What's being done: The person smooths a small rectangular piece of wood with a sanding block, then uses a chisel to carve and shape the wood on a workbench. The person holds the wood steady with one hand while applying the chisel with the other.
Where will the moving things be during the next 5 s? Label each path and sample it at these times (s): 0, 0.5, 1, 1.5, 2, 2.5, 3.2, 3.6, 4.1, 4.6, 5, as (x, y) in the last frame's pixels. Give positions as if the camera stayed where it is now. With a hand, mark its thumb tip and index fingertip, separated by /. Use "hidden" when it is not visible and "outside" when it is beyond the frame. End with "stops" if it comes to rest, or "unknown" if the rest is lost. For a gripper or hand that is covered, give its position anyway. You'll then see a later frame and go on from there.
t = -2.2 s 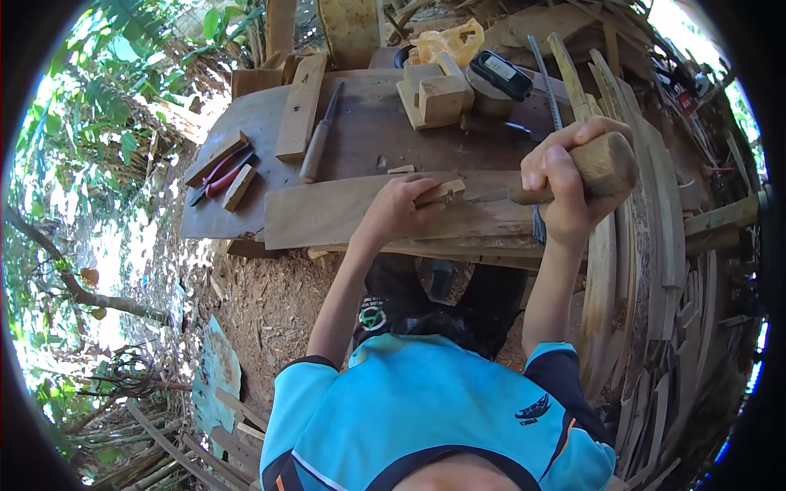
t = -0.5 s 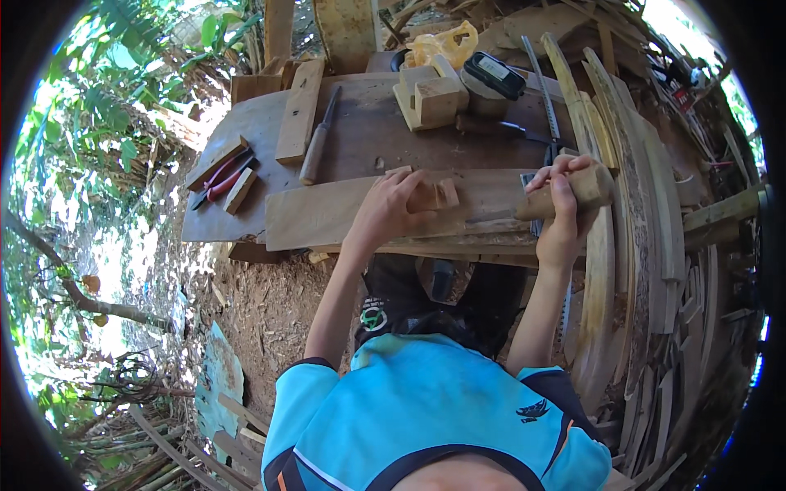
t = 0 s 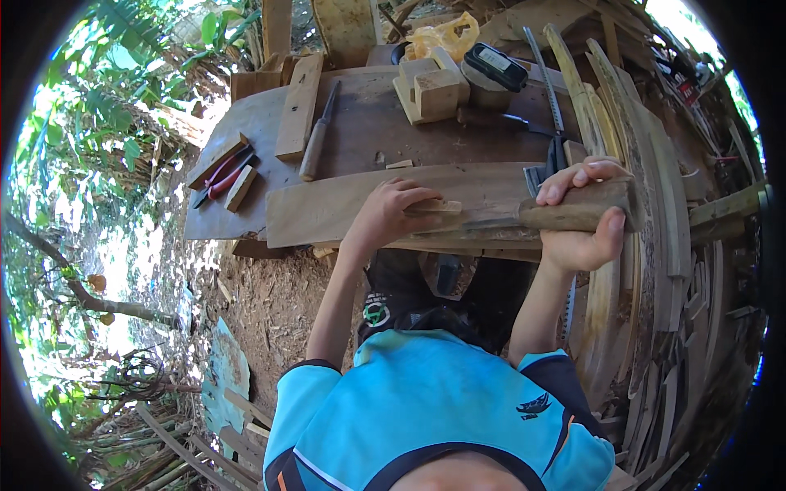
small notched wood piece: (436, 211) (444, 205) (432, 208) (420, 210) (444, 207) (439, 198) (456, 224) stops
wide chisel with wooden handle: (540, 215) (342, 39) (352, 119) stops
narrow chisel with wooden handle: (319, 131) (319, 131) (319, 131) (366, 62) (571, 175) (570, 169) (546, 182) (531, 175) (525, 172) (526, 169) (518, 162)
left hand: (437, 219)/(437, 196) (437, 223)/(441, 206) (439, 236)/(443, 206) (429, 221)/(409, 190) (441, 224)/(435, 186) (458, 222)/(443, 205) (466, 244)/(460, 211) (466, 241)/(466, 217) (467, 240)/(465, 219) (466, 241)/(467, 218) (470, 240)/(462, 212)
right hand: (618, 213)/(592, 159) (331, 64)/(330, 38) (333, 158)/(310, 161) (359, 76)/(358, 41) (623, 127)/(624, 96) (621, 124)/(614, 101) (580, 157)/(569, 105) (576, 149)/(537, 90) (560, 137)/(532, 89) (567, 126)/(539, 87) (533, 129)/(521, 91)

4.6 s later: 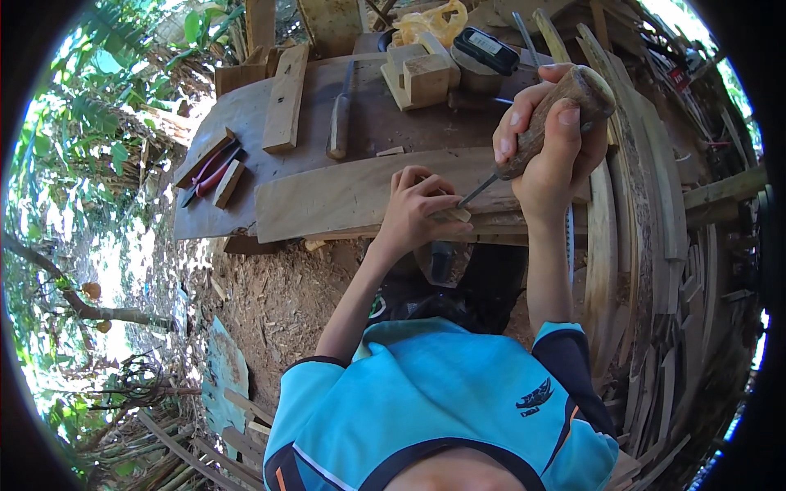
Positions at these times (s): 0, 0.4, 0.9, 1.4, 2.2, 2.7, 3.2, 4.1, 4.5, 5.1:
small notched wood piece: (451, 212) (452, 213) (452, 211) (456, 205) (455, 191) (448, 198) (448, 199) (448, 178) stops
narrow chisel with wooden handle: (526, 151) (517, 144) (488, 117) (528, 158) (517, 131) (498, 143) (526, 145) (470, 96) (488, 90) (471, 102)
left hand: (461, 227)/(462, 204) (465, 227)/(456, 198) (468, 221)/(453, 198) (468, 212)/(453, 195) (465, 194)/(453, 175) (459, 205)/(444, 159) (458, 205)/(455, 171) (463, 185)/(450, 168) (457, 146)/(464, 109) (456, 109)/(486, 126)
right hand: (569, 106)/(537, 67) (534, 108)/(519, 71) (448, 83)/(463, 62) (494, 112)/(521, 102) (485, 85)/(509, 82) (456, 116)/(477, 103) (504, 98)/(529, 94) (424, 87)/(442, 62) (440, 76)/(454, 52) (570, 185)/(569, 152)

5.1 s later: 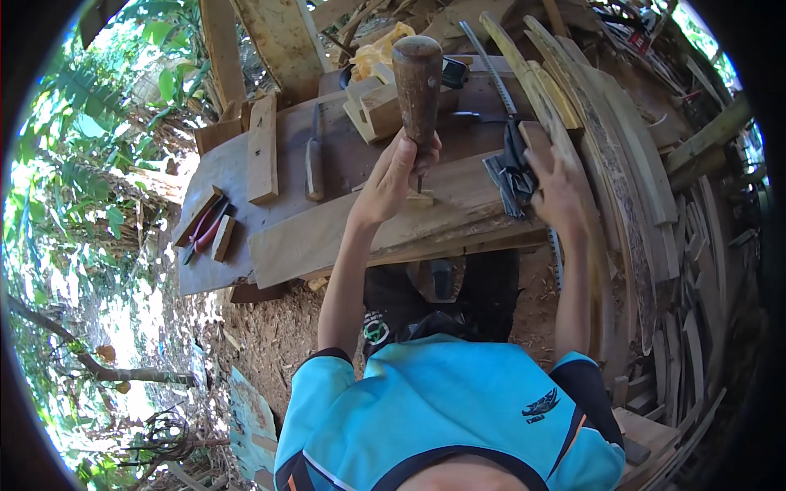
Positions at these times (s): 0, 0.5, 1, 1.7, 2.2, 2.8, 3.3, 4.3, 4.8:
small notched wood piece: (416, 198) (416, 198) (416, 198) (416, 198) (416, 198) (416, 198) (416, 198) (402, 224) (411, 216)
narrow chisel with wooden handle: (419, 125) (413, 125) (413, 124) (432, 144) (376, 142) (460, 234) (534, 236) (506, 189) (499, 185)
rectangular wooden block: (538, 150) (551, 149) (545, 124) (503, 13) (474, 99) (447, 147) stops
left hand: (404, 136)/(439, 144) (395, 137)/(432, 146) (398, 135)/(434, 145) (417, 153)/(441, 160) (385, 151)/(402, 144) (489, 216)/(497, 194) (541, 236)/(566, 192) (398, 245)/(392, 212) (407, 230)/(393, 211)
right hand: (540, 178)/(532, 146) (552, 167)/(554, 149) unknown

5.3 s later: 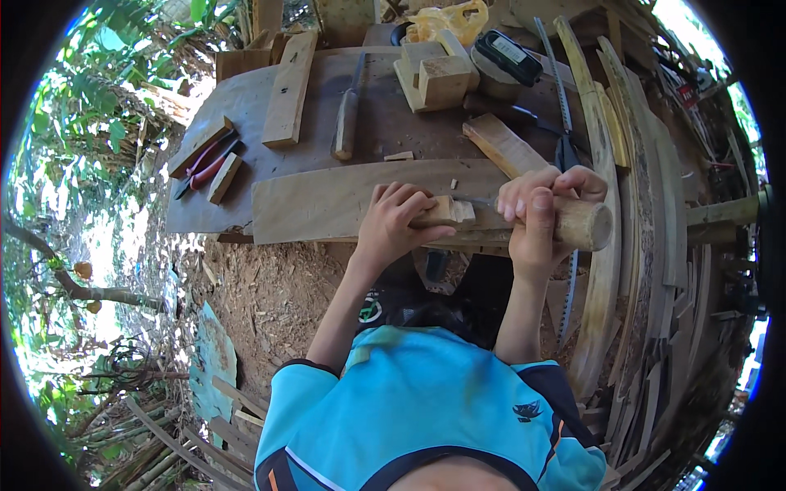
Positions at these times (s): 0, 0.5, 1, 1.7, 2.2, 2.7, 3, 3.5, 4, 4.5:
small notched wood piece: (443, 211) (444, 210) (444, 212) (441, 215) (439, 210) (439, 207) (442, 211) (431, 191) stops
narrow chisel with wooden handle: (531, 211) (541, 168) (535, 214) (526, 195) (578, 238) (508, 196) (569, 234) (551, 207) (539, 202) (539, 208)
left hand: (446, 231)/(431, 205) (450, 230)/(428, 207) (436, 228)/(425, 211) (435, 226)/(427, 211) (429, 222)/(425, 207) (434, 214)/(424, 199) (449, 222)/(433, 195) (426, 207)/(417, 182) stops
right hand: (535, 186)/(565, 175) (569, 147)/(596, 115) (590, 190)/(597, 178) (508, 155)/(541, 155) (583, 182)/(619, 192) (504, 164)/(525, 164) (578, 174)/(617, 185) (545, 179)/(578, 156) (542, 156)/(583, 158) (555, 154)/(597, 159)

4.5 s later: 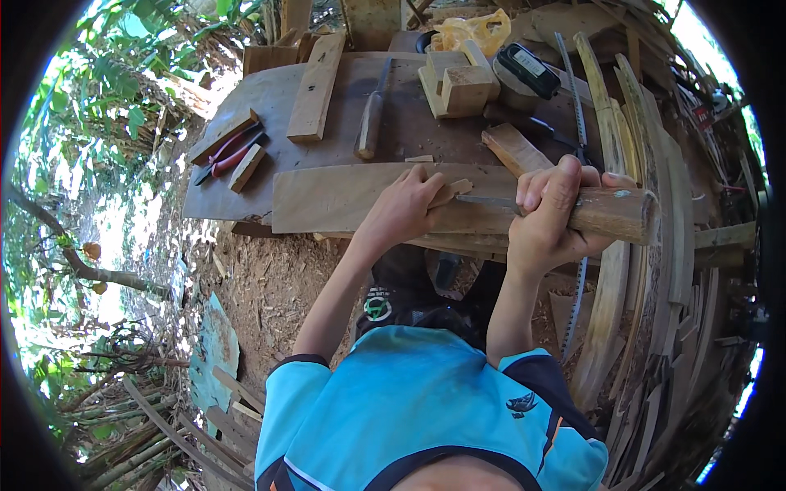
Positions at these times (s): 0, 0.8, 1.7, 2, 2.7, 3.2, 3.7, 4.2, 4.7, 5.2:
small notched wood piece: (448, 193) (453, 199) (445, 184) (447, 182) (449, 200) (451, 212) (459, 204) stops
narrow chisel with wooden handle: (550, 209) (565, 239) (573, 189) (556, 171) (567, 246) (537, 224) (557, 187) (537, 211) (533, 189) (532, 186)
left hand: (440, 210)/(435, 189) (444, 216)/(450, 188) (449, 202)/(455, 162) (444, 198)/(441, 155) (454, 221)/(437, 182) (459, 210)/(438, 190) (438, 222)/(446, 190) (441, 220)/(444, 193) (445, 222)/(446, 204) (443, 220)/(446, 199)
right hand: (566, 159)/(605, 165) (536, 180)/(558, 184) (573, 143)/(621, 147) (543, 139)/(572, 134) (577, 241)/(616, 234) (544, 198)/(579, 206) (620, 166)/(626, 144) (549, 230)/(577, 162) (604, 225)/(572, 161) (581, 201)/(546, 134)

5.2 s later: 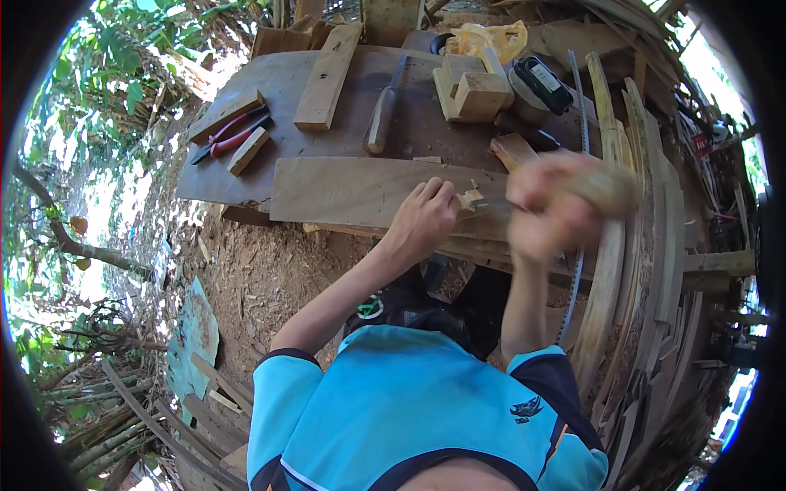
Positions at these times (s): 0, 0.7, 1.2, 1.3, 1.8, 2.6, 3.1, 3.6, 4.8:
narrow chisel with wooden handle: (553, 199) (546, 183) (566, 212) (559, 211) (567, 207) (597, 238) (579, 198) (557, 177) (536, 226)
left hand: (444, 222)/(450, 202) (445, 224)/(452, 204) (456, 217)/(446, 206) (456, 216)/(446, 206) (458, 214)/(451, 200) (455, 226)/(463, 197) (450, 223)/(457, 195) (449, 221)/(459, 192) (462, 224)/(466, 199)
right hand: (601, 219)/(568, 151) (609, 212)/(576, 146) (636, 266)/(605, 178) (632, 259)/(600, 175) (632, 248)/(598, 170) (648, 332)/(643, 220) (610, 206)/(579, 170) (598, 180)/(562, 140) (523, 245)/(527, 221)

